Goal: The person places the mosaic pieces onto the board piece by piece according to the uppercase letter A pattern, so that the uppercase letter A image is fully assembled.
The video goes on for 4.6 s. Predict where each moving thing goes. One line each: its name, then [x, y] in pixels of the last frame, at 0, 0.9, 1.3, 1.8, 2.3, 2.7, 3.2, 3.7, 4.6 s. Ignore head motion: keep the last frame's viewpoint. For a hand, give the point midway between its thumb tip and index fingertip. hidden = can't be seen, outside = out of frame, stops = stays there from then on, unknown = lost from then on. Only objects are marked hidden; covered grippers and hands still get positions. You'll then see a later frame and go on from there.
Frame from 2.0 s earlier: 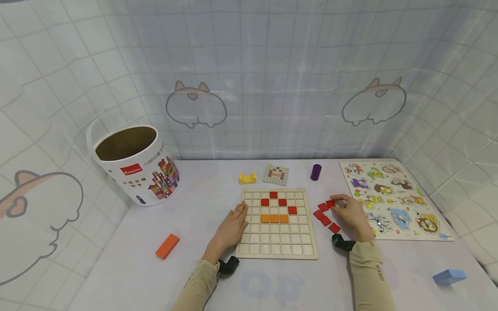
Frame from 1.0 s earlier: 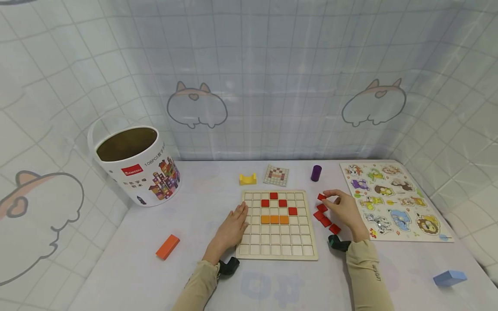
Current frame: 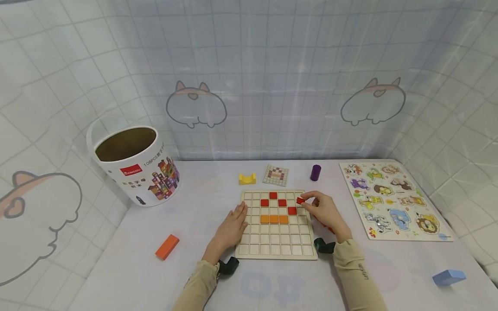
red square mosaic tile: [300, 200] [293, 220] stops
red square mosaic tile: [322, 208] [322, 208] [322, 208] [321, 208] [322, 208] [319, 210] [301, 219] [294, 228] [294, 229]
right hand: [296, 203] [287, 221] [292, 214] [315, 208] [317, 209] [314, 211] [295, 221] [288, 230] [303, 215]

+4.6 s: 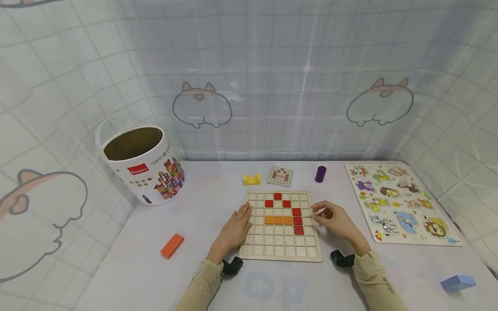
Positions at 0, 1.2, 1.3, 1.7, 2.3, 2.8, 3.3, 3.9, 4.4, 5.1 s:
red square mosaic tile: [322, 214] [320, 214] [321, 213] [318, 203] [307, 198] [297, 201] [280, 207] [264, 209] [260, 211] [260, 211]
right hand: [307, 216] [319, 215] [319, 213] [317, 205] [305, 200] [295, 204] [276, 209] [259, 211] [254, 213] [257, 206]

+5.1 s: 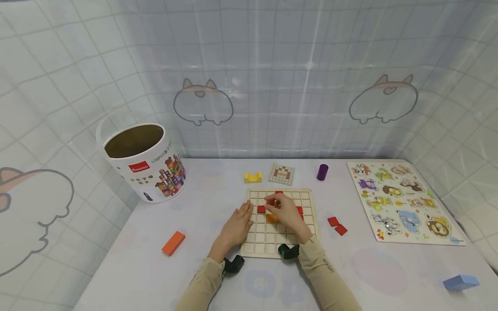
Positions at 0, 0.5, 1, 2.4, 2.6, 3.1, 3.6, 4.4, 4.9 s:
red square mosaic tile: [333, 221] [333, 221] [333, 221] [333, 221] [333, 222] [319, 206] stops
red square mosaic tile: [341, 229] [341, 229] [341, 229] [341, 229] [341, 229] [325, 212] [324, 212] [317, 199] [294, 197]
right hand: [258, 204] [295, 191] [307, 191] [333, 222] [332, 225] [320, 212] [320, 214] [317, 205] [292, 203]

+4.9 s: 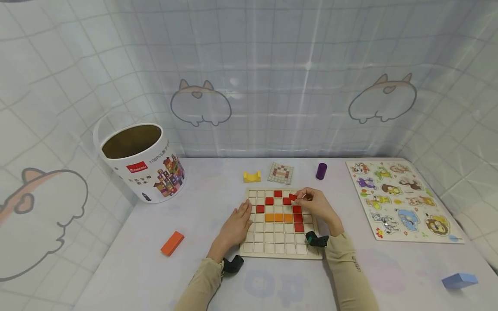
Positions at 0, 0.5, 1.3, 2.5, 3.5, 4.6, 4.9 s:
red square mosaic tile: [318, 203] [318, 203] [318, 203] [318, 203] [317, 202] [316, 195] [311, 193]
red square mosaic tile: [293, 197] [263, 208] [260, 217] stops
right hand: [291, 202] [261, 212] [255, 220] [280, 196] [314, 202] [312, 195] [307, 194]

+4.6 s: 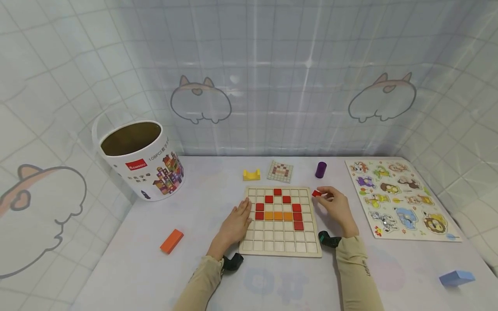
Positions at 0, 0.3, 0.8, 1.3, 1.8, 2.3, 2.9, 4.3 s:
red square mosaic tile: [316, 194] [311, 192] [296, 192] [287, 195] [279, 199] [266, 208] [257, 225] [258, 225]
right hand: [312, 194] [307, 192] [291, 194] [282, 198] [272, 202] [259, 211] [250, 224] [250, 225]

